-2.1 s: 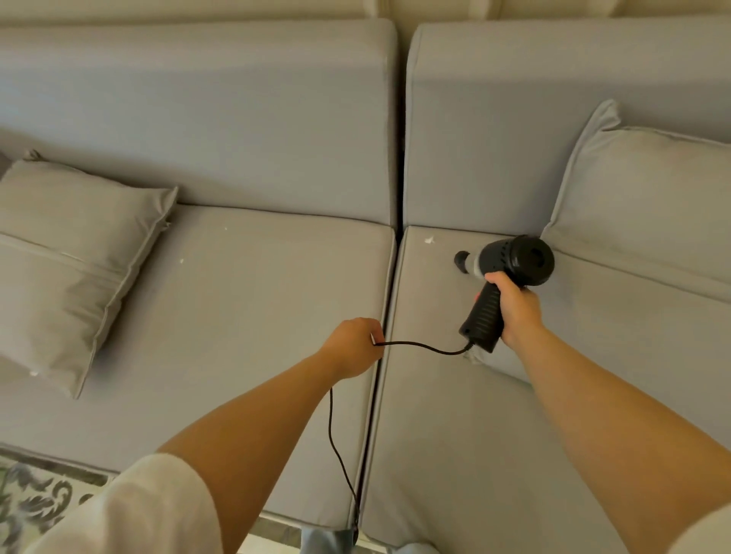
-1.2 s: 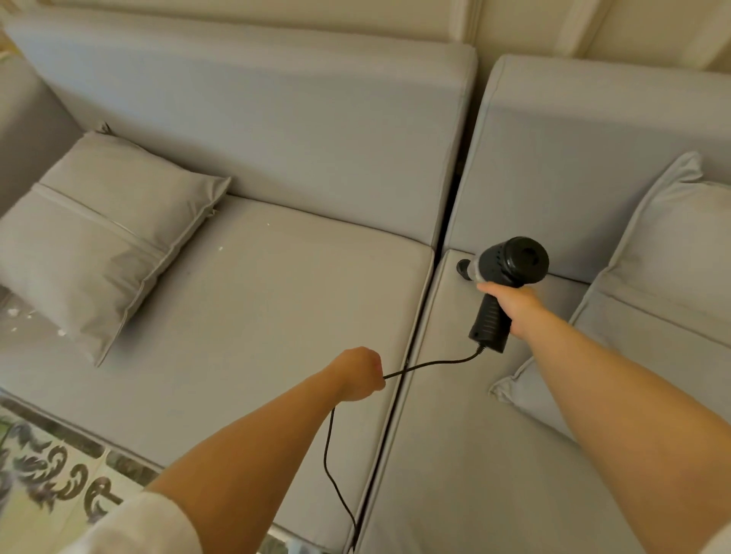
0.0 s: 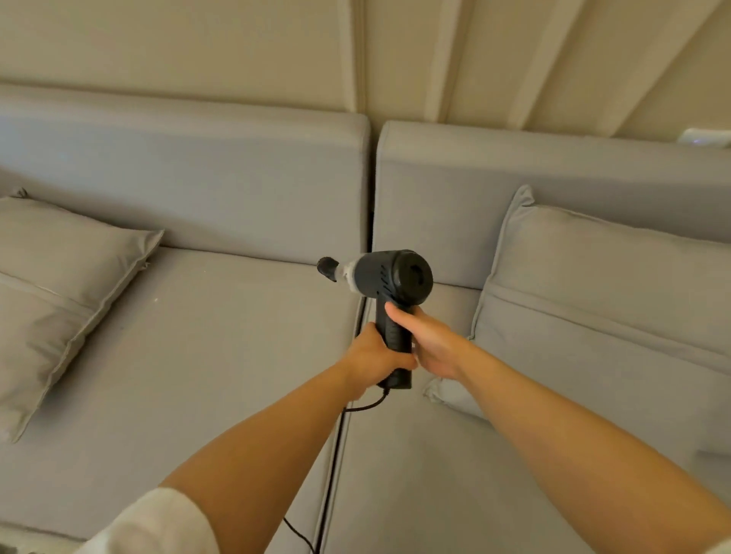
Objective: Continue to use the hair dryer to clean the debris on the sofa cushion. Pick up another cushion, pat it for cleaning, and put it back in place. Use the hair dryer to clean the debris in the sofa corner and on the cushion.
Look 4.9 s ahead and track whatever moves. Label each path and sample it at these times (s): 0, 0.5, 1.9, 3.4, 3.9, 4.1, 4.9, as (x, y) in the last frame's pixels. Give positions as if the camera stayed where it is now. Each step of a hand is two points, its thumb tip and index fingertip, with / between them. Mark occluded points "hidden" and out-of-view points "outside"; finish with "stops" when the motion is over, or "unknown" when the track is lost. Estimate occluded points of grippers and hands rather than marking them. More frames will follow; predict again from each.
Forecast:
black corded handheld vacuum (hair dryer): (389, 290) (426, 281) (334, 281) outside outside outside (108, 246)
gray square cushion: (594, 326) (622, 333) (453, 258) (369, 284) stops
left hand: (418, 365)/(404, 338) (430, 350)/(414, 321) (351, 350)/(336, 328) outside outside outside outside
right hand: (380, 306)/(378, 302) (572, 345)/(593, 313) (453, 308)/(435, 272) outside outside outside (88, 251)/(109, 258)

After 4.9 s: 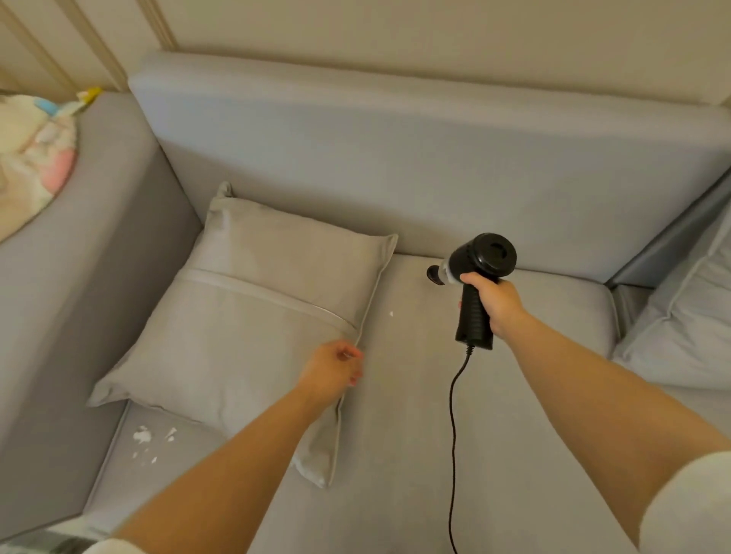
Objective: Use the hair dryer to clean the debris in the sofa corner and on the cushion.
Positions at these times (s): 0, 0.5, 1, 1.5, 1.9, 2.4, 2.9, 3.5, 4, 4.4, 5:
black corded handheld vacuum (hair dryer): (479, 272) (467, 287) (439, 285) (480, 281) (429, 337) (410, 441) (92, 544) (114, 450) (93, 461) (67, 468) (39, 491)
left hand: (354, 361)/(362, 359) (361, 363)/(372, 362) (423, 394)/(406, 368) (390, 433)/(386, 442) (331, 461)/(335, 472) outside/(221, 553) outside outside outside outside outside
right hand: (458, 279)/(464, 284) (452, 293)/(457, 300) (424, 293)/(424, 302) (462, 288)/(465, 292) (418, 348)/(424, 355) (386, 447)/(394, 448) outside (83, 476)/(116, 466) (61, 484)/(94, 479) (36, 494)/(67, 486) (10, 515)/(35, 511)

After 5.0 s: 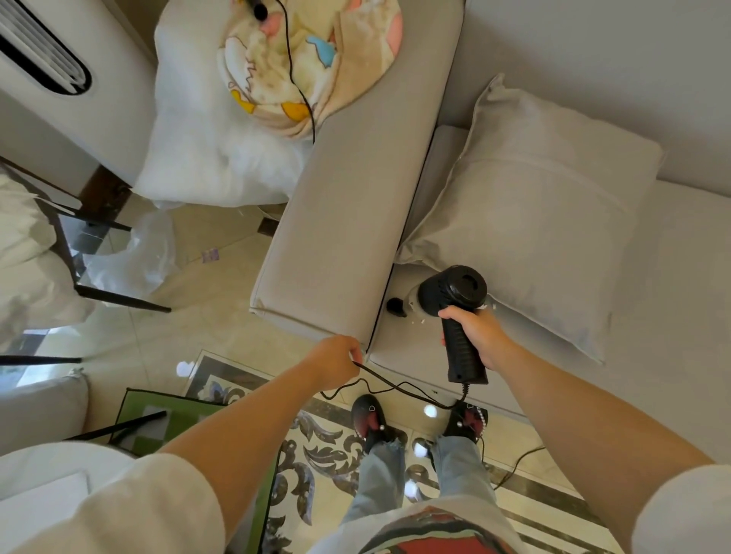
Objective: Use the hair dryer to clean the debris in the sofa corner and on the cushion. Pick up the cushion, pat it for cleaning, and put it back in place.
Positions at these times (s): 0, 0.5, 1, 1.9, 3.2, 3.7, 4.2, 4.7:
black corded handheld vacuum (hair dryer): (453, 303) (477, 313) (550, 330) (570, 330) (609, 238) (629, 215) (579, 191) (543, 184)
gray square cushion: (539, 208) (539, 208) (539, 208) (539, 208) (539, 208) (539, 208) (553, 213) (552, 212)
left hand: (356, 364)/(358, 362) (369, 371)/(375, 366) (401, 365)/(406, 363) (422, 362)/(423, 360) (571, 355)/(542, 330) (633, 294)/(607, 264) (584, 261)/(570, 235) (556, 251)/(541, 226)
right hand: (437, 316)/(440, 319) (460, 326)/(463, 328) (528, 337)/(531, 340) (550, 331)/(550, 337) (586, 244)/(578, 247) (669, 244)/(658, 249) (634, 211)/(641, 205) (587, 209)/(606, 207)

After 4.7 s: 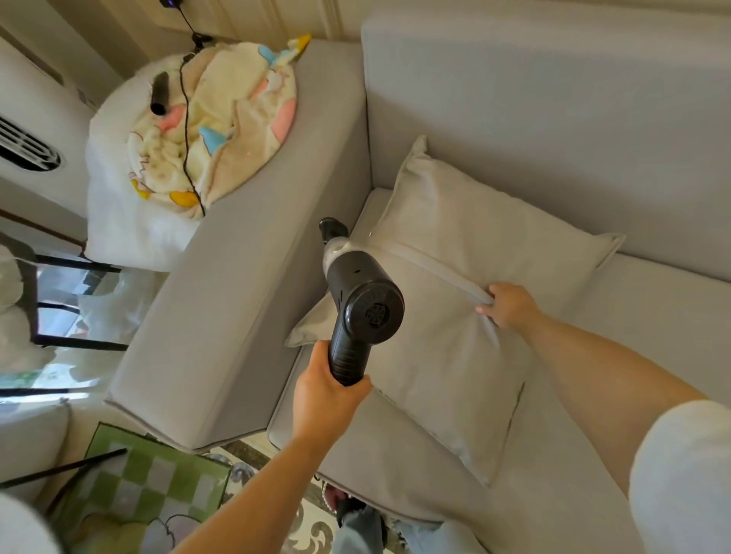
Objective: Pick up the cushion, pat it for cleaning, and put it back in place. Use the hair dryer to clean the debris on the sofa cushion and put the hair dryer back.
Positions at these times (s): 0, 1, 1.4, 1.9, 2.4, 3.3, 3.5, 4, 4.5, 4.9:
black corded handheld vacuum (hair dryer): (362, 303) (543, 331) outside outside outside outside outside (710, 262) (638, 240) (635, 247)
gray square cushion: (457, 297) outside outside outside outside outside stops
left hand: (369, 380)/(348, 353) (497, 457)/(475, 392) outside outside outside (590, 547)/(595, 466) (432, 452)/(446, 443) (451, 371)/(463, 367) (460, 346)/(473, 343) (461, 348)/(471, 343)
right hand: (474, 306)/(491, 307) outside outside outside outside outside outside (669, 279)/(672, 279) (611, 250)/(620, 253) (608, 259)/(613, 262)

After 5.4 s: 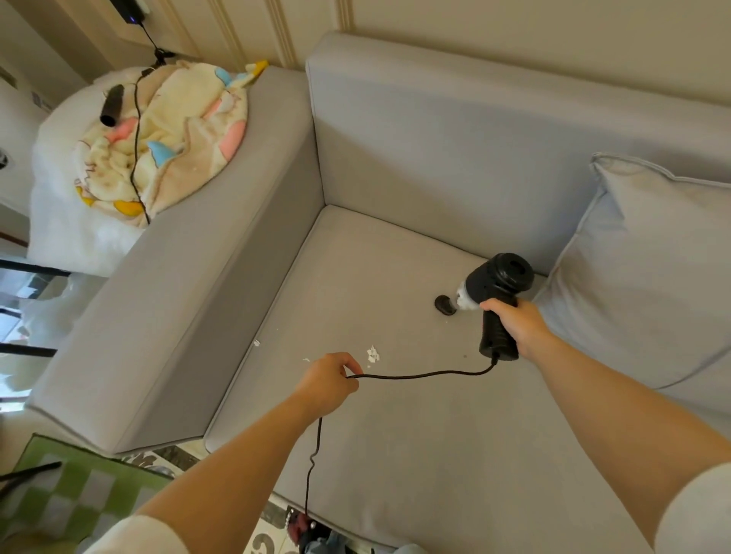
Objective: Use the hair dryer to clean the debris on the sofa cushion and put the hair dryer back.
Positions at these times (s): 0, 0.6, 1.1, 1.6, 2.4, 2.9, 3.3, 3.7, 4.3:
black corded handheld vacuum (hair dryer): (497, 290) (533, 310) (511, 328) (423, 342) (369, 379) (331, 371) (298, 360) (275, 336) (237, 323)
left hand: (353, 377)/(360, 372) (364, 385)/(374, 379) (349, 406)/(356, 404) (268, 424)/(270, 426) (194, 429)/(201, 433) (184, 428)/(190, 432) (156, 429)/(164, 433) (140, 422)/(149, 429) (110, 427)/(124, 431)
right hand: (479, 304)/(488, 305) (508, 323)/(515, 325) (490, 341)/(495, 342) (402, 357)/(409, 359) (345, 388)/(359, 390) (314, 383)/(322, 387) (276, 377)/(291, 378) (257, 352)/(270, 353) (219, 344)/(236, 340)

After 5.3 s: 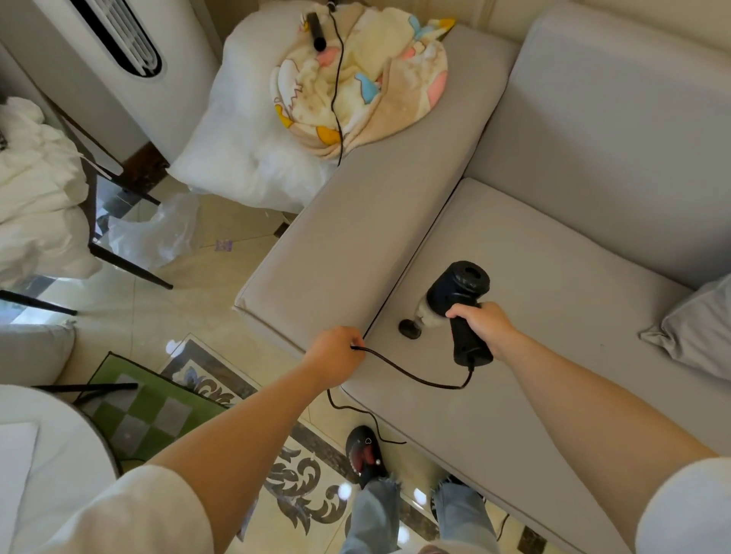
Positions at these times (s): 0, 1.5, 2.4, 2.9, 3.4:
black corded handheld vacuum (hair dryer): (459, 299) outside (643, 55) (460, 45) (411, 147)
left hand: (356, 346)/(363, 351) outside (567, 188)/(574, 162) (418, 127)/(405, 101) (355, 184)/(355, 166)
right hand: (445, 311)/(452, 316) outside (582, 70)/(578, 74) (489, 72)/(499, 83) (482, 106)/(483, 109)

